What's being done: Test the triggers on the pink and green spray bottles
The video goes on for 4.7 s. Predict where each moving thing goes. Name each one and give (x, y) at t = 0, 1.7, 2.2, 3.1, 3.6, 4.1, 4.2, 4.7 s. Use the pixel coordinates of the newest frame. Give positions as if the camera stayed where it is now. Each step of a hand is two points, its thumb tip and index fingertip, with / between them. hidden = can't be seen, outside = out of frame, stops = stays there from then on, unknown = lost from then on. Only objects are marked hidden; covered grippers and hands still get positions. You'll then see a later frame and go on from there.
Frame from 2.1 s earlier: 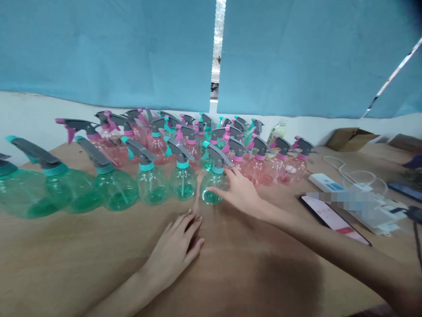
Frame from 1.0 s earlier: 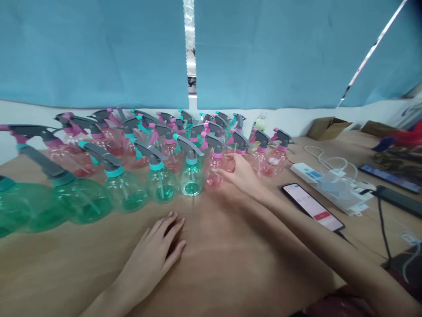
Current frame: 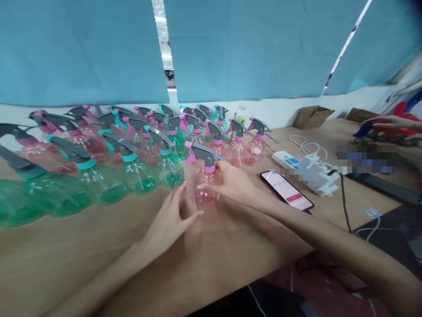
light pink spray bottle: (209, 182) (204, 195) stops
left hand: (199, 210)/(186, 183) (191, 226)/(190, 199) (191, 226)/(192, 201) stops
right hand: (202, 186)/(211, 172) (206, 182)/(194, 170) unknown

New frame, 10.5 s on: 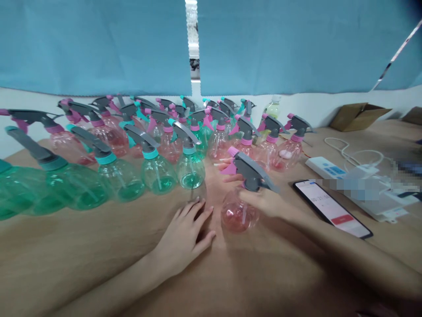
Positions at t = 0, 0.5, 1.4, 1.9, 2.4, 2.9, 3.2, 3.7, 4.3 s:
right hand: (238, 191)/(220, 172) (240, 191)/(220, 175) (240, 192)/(232, 192) (239, 189)/(227, 185) (241, 191)/(229, 186) (239, 191)/(226, 178) (239, 191)/(233, 185) (238, 189)/(229, 182) (238, 190)/(222, 168)

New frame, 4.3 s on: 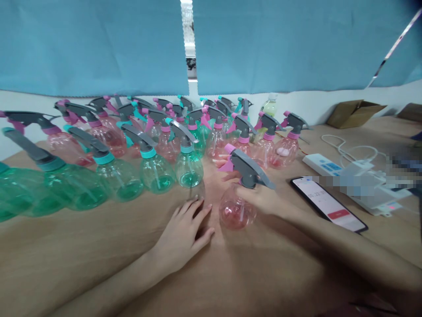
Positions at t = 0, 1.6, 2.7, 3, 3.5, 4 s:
light pink spray bottle: (238, 203) (239, 204) (238, 202) (237, 196) (222, 166) (216, 161)
right hand: (235, 187)/(219, 166) (237, 187)/(223, 177) (231, 206)/(235, 183) (237, 208)/(244, 182) (217, 173)/(227, 153) (213, 166)/(224, 147)

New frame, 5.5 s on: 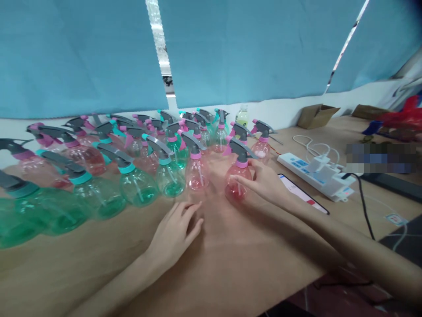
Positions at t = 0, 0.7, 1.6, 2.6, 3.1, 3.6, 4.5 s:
darker pink spray bottle: (239, 178) (243, 182) (221, 210) (225, 209) (227, 208) (227, 207) (230, 208)
left hand: (200, 217)/(201, 205) (204, 167)/(186, 163) (226, 230)/(215, 196) (211, 236)/(205, 208) (209, 233)/(206, 209) stops
right hand: (235, 176)/(240, 167) (239, 181)/(245, 173) (212, 201)/(210, 174) unknown

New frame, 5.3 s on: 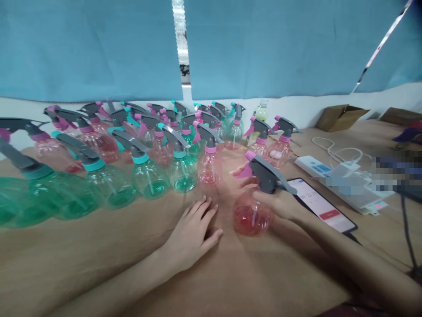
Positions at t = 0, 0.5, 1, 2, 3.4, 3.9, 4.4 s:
right hand: (251, 192)/(244, 187) (249, 189)/(235, 172) (247, 187)/(243, 182) (248, 187)/(242, 184) (249, 188)/(244, 184) (253, 188)/(238, 171) (249, 189)/(239, 180)

